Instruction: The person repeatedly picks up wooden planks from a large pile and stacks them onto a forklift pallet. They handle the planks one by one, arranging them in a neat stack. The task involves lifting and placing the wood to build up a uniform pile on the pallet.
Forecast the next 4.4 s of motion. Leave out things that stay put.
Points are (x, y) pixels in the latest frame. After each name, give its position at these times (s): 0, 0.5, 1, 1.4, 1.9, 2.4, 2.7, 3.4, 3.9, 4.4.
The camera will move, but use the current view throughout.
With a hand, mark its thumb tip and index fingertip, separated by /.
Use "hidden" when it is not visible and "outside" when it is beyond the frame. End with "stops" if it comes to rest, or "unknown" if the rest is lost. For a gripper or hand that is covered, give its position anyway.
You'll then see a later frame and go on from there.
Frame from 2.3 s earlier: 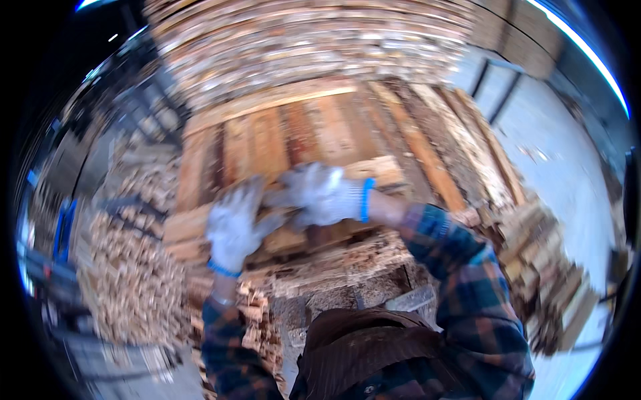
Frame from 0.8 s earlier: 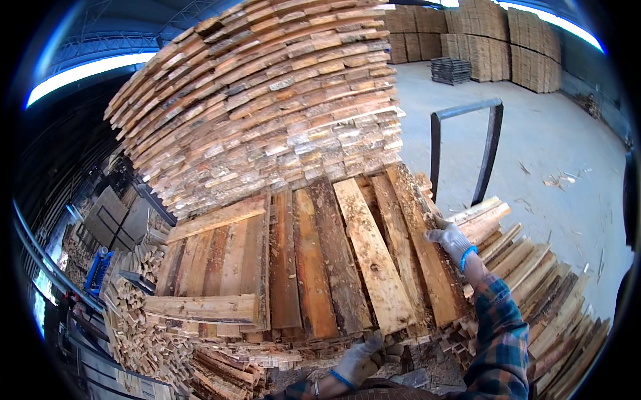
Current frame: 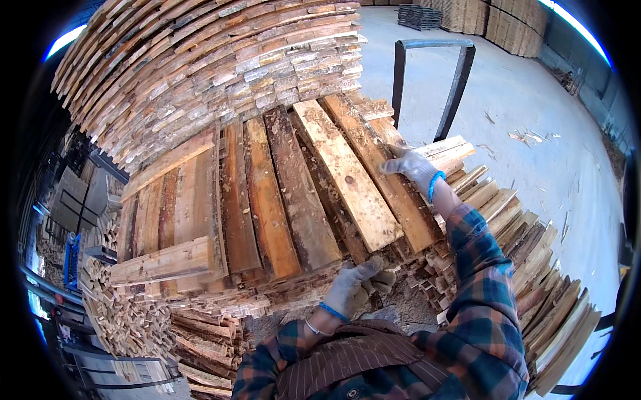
orange-brown plank: (383, 172) (410, 155) (401, 150) (400, 157) (384, 164) (379, 157) (407, 149) (397, 142) (397, 142) hidden
pale plank with dark bark side: (348, 175) (345, 179) (334, 185) (335, 187) (320, 168) (320, 168) (320, 168) (320, 168) (320, 168) hidden
tan plank with reddish bark edge: (362, 157) (362, 157) (362, 157) (355, 172) (349, 170) (349, 170) (349, 170) (349, 170) hidden hidden
left hand: (369, 261)/(381, 267) (379, 269)/(381, 275) (366, 266)/(372, 269) (365, 260)/(372, 265) (340, 299)/(352, 295) (370, 275)/(367, 231) (369, 259)/(355, 214) (368, 255)/(354, 225) (312, 324)/(315, 307) (244, 394)/(249, 395)
right hand: (378, 165)/(387, 147) (414, 153)/(412, 137) (411, 141)/(409, 136) (402, 145)/(402, 140) (385, 152)/(390, 142) (366, 163)/(376, 132) (404, 162)/(407, 138) (386, 243)/(377, 204) (371, 291)/(360, 273) (289, 316)/(294, 308)

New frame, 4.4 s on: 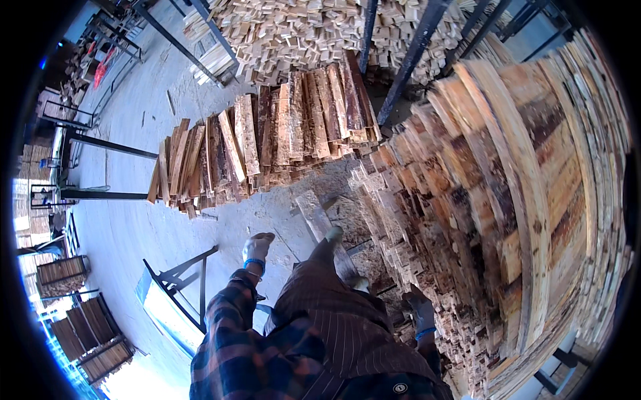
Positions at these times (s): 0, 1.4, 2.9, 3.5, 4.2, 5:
bundle of rough planks: (270, 125) (270, 125) (283, 132) (286, 139) (288, 138) (295, 165)
pale sawdust-covered plank: hidden (301, 125) (301, 125) (305, 129) (306, 125) (310, 154)
left hand: (273, 238)/(272, 238) (249, 178)/(248, 182) (275, 149)/(274, 154) (288, 160)/(287, 162) (280, 153)/(285, 156) (285, 189)/(290, 191)
right hand: (410, 295)/(412, 286) (314, 158)/(312, 163) (313, 158)/(306, 157) (317, 163)/(315, 163) (321, 146)/(322, 153) (327, 170)/(326, 167)

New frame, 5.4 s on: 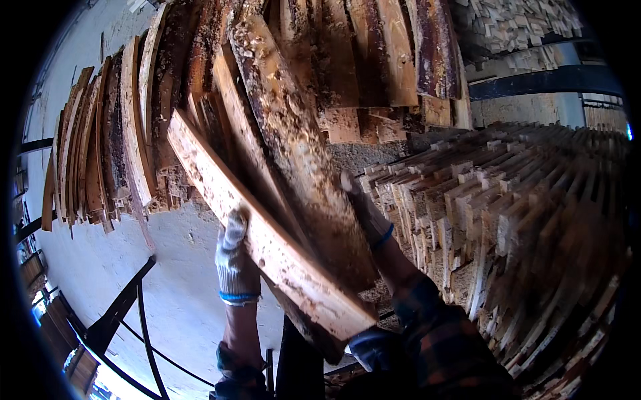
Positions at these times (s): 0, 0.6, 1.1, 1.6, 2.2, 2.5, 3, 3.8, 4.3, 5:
bundle of rough planks: (275, 195) (312, 394) hidden hidden hidden hidden hidden hidden hidden hidden
pale sawdust-covered plank: (298, 155) outside hidden hidden hidden hidden hidden (581, 356) stops
right hand: (345, 191)/(334, 170) outside unknown

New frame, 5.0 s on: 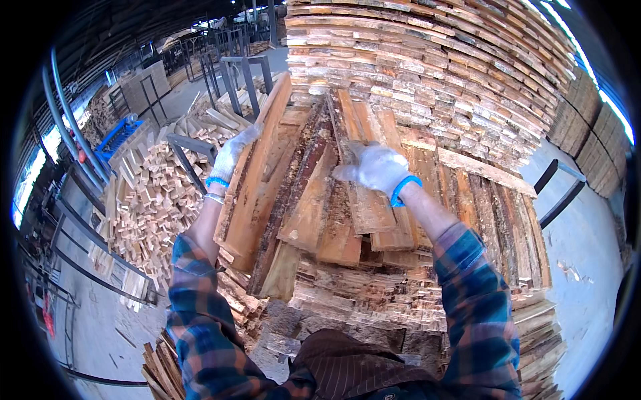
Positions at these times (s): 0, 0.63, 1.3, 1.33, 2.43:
smooth tan plank: (252, 165) (446, 168) (482, 217) (479, 217) (561, 281)
wide orange plank: (265, 195) (267, 186) (263, 154) (267, 151) (550, 206)
left hand: (253, 129)/(263, 130) (286, 156)/(278, 148) (274, 109)/(266, 102) (274, 102)/(267, 99) (565, 148)/(567, 143)
right hand: (338, 168)/(357, 143) (453, 168)/(443, 162) (493, 252)/(498, 220) (492, 252)/(498, 221) (553, 306)/(561, 287)

